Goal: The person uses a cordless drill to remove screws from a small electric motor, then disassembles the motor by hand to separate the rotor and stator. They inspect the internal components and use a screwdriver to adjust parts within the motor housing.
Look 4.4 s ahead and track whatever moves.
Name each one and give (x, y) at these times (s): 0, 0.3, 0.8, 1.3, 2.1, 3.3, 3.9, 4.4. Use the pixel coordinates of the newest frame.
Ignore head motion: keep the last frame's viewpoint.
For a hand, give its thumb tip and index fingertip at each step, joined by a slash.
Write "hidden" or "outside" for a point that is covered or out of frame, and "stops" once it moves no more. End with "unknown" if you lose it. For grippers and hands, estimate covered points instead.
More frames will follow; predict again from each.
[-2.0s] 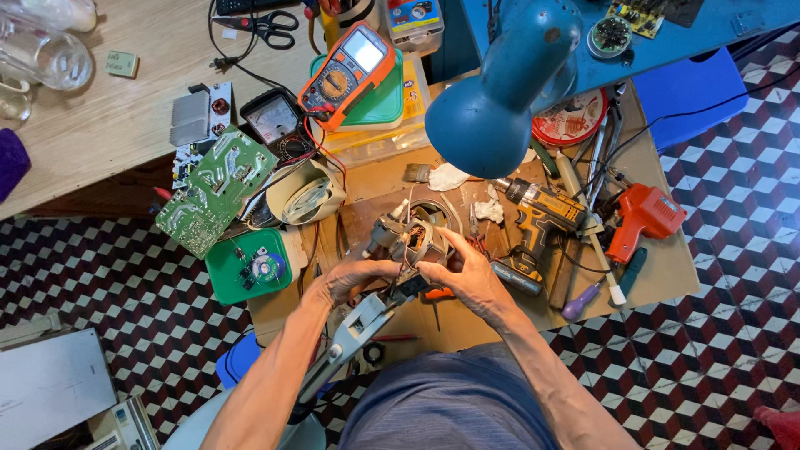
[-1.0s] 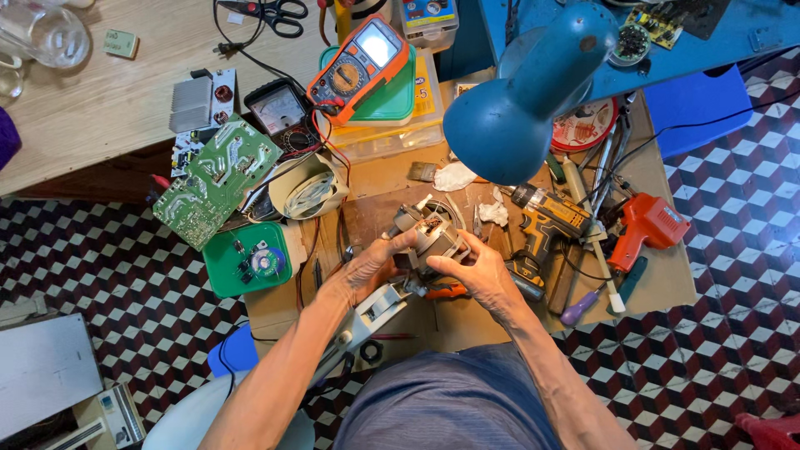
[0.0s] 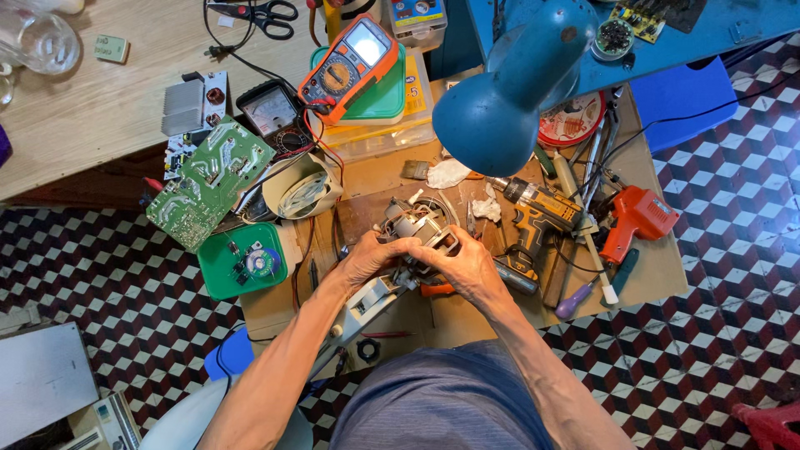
left hand: (410, 245)/(414, 242) (409, 241)/(413, 231) (387, 215)/(412, 220) (413, 245)/(420, 233) (410, 251)/(412, 241) (409, 252)/(411, 234) stops
right hand: (416, 253)/(433, 240) (422, 251)/(446, 225) (427, 250)/(437, 225) (425, 254)/(436, 229) (426, 259)/(439, 226) (424, 260)/(445, 224) stops

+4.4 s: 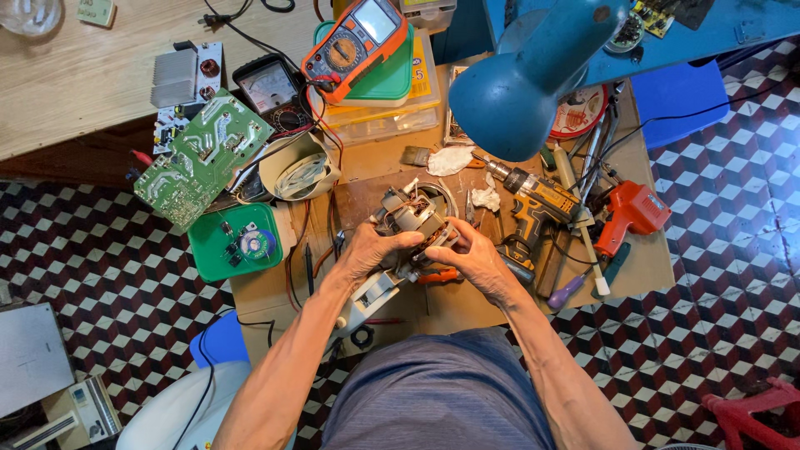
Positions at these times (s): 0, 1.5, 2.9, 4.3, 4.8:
white fan stand with neck bracket: (369, 296) (376, 303) (384, 308) (382, 304) (375, 302)
left hand: (415, 237)/(415, 224) (428, 238)/(430, 206) (446, 250)/(429, 219) (443, 242)/(439, 195) (394, 258)/(377, 235)
right hand: (430, 253)/(448, 219) (434, 259)/(443, 215) (442, 270)/(449, 211) (439, 267)/(443, 214) (438, 263)/(441, 217)

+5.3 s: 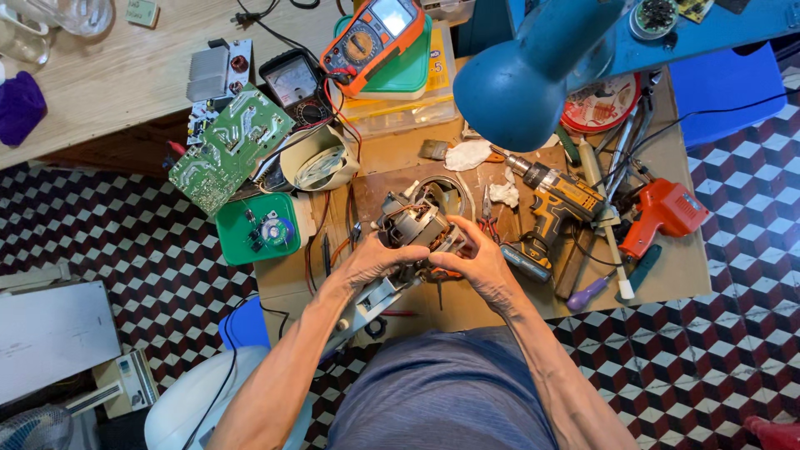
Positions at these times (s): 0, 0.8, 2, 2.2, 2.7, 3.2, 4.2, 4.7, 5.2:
grey fan motor body (stator with copper coils): (411, 225) (420, 218) (408, 188) (406, 186) (394, 188) (396, 187) (399, 188) (395, 187) (391, 188)
rotor shaft with metal end cover: (442, 241) (447, 239) (431, 212) (431, 209) stops
white fan stand with neck bracket: (372, 300) (375, 296) (368, 267) (368, 265) (363, 267) (367, 268) (370, 267) stops
left hand: (422, 255)/(421, 231) (427, 243)/(425, 238) (408, 201)/(412, 205) (407, 200)/(410, 202) (394, 202)/(399, 205) stops
right hand: (435, 257)/(445, 220) (436, 257)/(449, 220) (459, 236)/(450, 243) (460, 236)/(451, 243) (457, 234)/(444, 243) (458, 227)/(447, 247) (462, 222)/(451, 246) (452, 220)/(446, 240) (458, 214)/(449, 236)

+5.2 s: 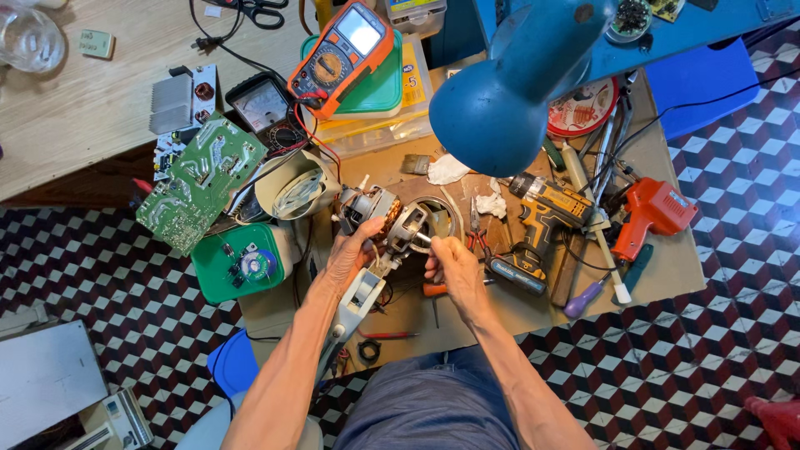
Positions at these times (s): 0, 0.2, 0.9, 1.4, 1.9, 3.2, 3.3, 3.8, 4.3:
grey fan motor body (stator with copper coils): (372, 211) (370, 211) (361, 233) (363, 239) (384, 247) (430, 236) (431, 224) (400, 194) (398, 187)
rotor shaft with metal end cover: (408, 230) (412, 228) (405, 239) (408, 245) (430, 257) (478, 264) (478, 254) (436, 225) (432, 216)
white fan stand with neck bracket: (359, 297) (364, 299) (380, 311) (384, 316) (413, 314) (417, 324) (414, 309) (383, 272) (387, 268)
left hand: (376, 223)/(379, 223) (377, 224)/(383, 222) (367, 242)/(385, 237) (369, 247)/(387, 240) (390, 261)/(402, 250) (452, 259)/(448, 240) (448, 246)/(449, 233) (414, 210)/(419, 204) (411, 207)/(413, 207)
right hand: (441, 236)/(433, 257) (442, 232)/(437, 257) (435, 234)/(436, 260) (442, 241)/(436, 268) (385, 341)/(390, 319) (389, 334)/(381, 325) (386, 322)/(381, 312) (356, 290)/(354, 285) (362, 291)/(363, 288)

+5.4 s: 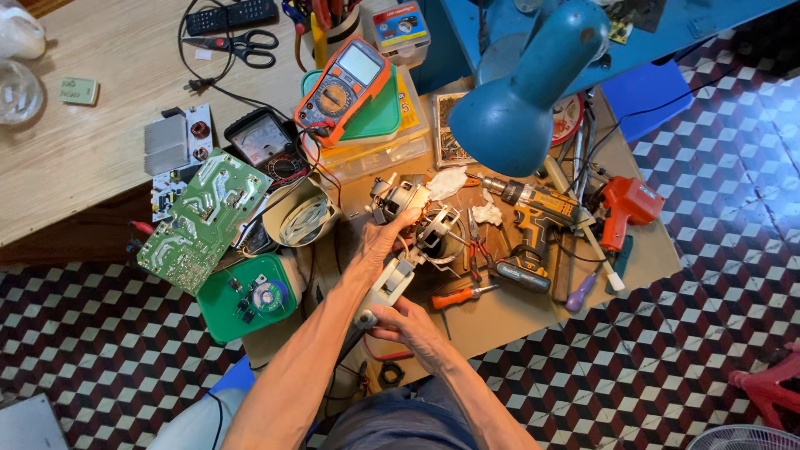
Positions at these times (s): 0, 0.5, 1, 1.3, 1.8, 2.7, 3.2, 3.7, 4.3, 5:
grey fan motor body (stator with copper coils): (401, 202) (404, 203) (413, 211) (415, 213) (421, 212) (407, 202) (406, 194) (402, 188) (401, 201) (414, 201)
rotor shaft with metal end cover: (436, 228) (440, 232) (449, 235) (449, 238) (455, 237) (445, 225) (443, 217) (438, 214) (427, 211) (424, 205)
white fan stand with neck bracket: (388, 289) (385, 291) (400, 301) (407, 302) (410, 299) (401, 293) stops
left hand: (411, 213)/(414, 221) (412, 216)/(415, 220) (426, 225)/(425, 231) (430, 226)/(425, 237) (436, 223)/(430, 233) (427, 220)/(417, 225) (425, 208)/(418, 219) (414, 193)/(413, 200) (395, 186)/(401, 188) (393, 179)/(425, 198)
right hand: (380, 306)/(371, 299) (412, 288)/(398, 287) (477, 246)/(465, 246) (479, 244)/(467, 246) (428, 294)/(420, 277) (400, 282)/(395, 272) (407, 280)/(395, 272) (409, 282)/(398, 276) (403, 277)/(394, 266) (396, 282)/(390, 275)

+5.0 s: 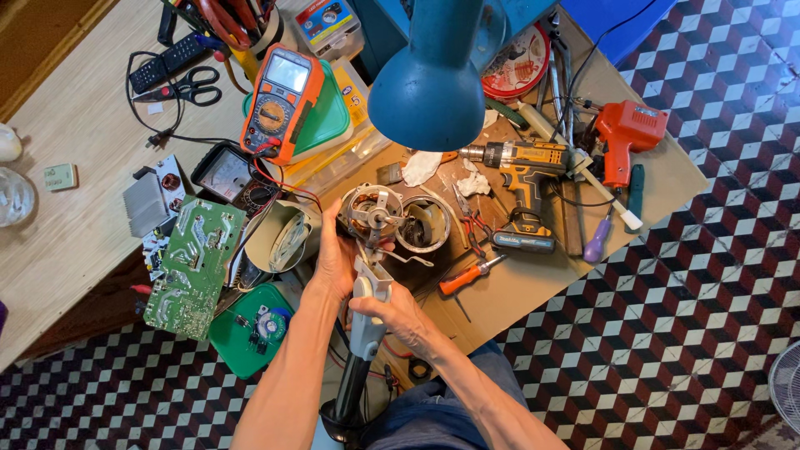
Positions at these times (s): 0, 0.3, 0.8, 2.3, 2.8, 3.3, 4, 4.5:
grey fan motor body (stator with copper coils): (364, 212) (364, 213) (364, 217) (362, 218) (357, 218) (353, 223) (360, 220) (346, 211)
rotor shaft with metal end cover: (376, 214) (375, 215) (372, 218) (380, 216) (379, 217) (386, 225) (393, 229) (402, 223)
white fan stand with neck bracket: (369, 311) (370, 307) (370, 305) (377, 312) (380, 309) (381, 307) (384, 306) (388, 301)
left hand: (334, 197)/(378, 205) (334, 197)/(378, 208) (334, 200)/(380, 213) (335, 211)/(367, 209) (332, 213)/(365, 209) (335, 217)/(360, 210) (340, 222)/(366, 214) (343, 230)/(362, 217)
right hand: (357, 302)/(357, 293) (358, 302)/(357, 301) (358, 299)/(359, 291) (383, 227)/(395, 232) (396, 218)/(400, 237) (406, 223)/(416, 234) (416, 228)/(411, 249) (431, 219)/(422, 237)

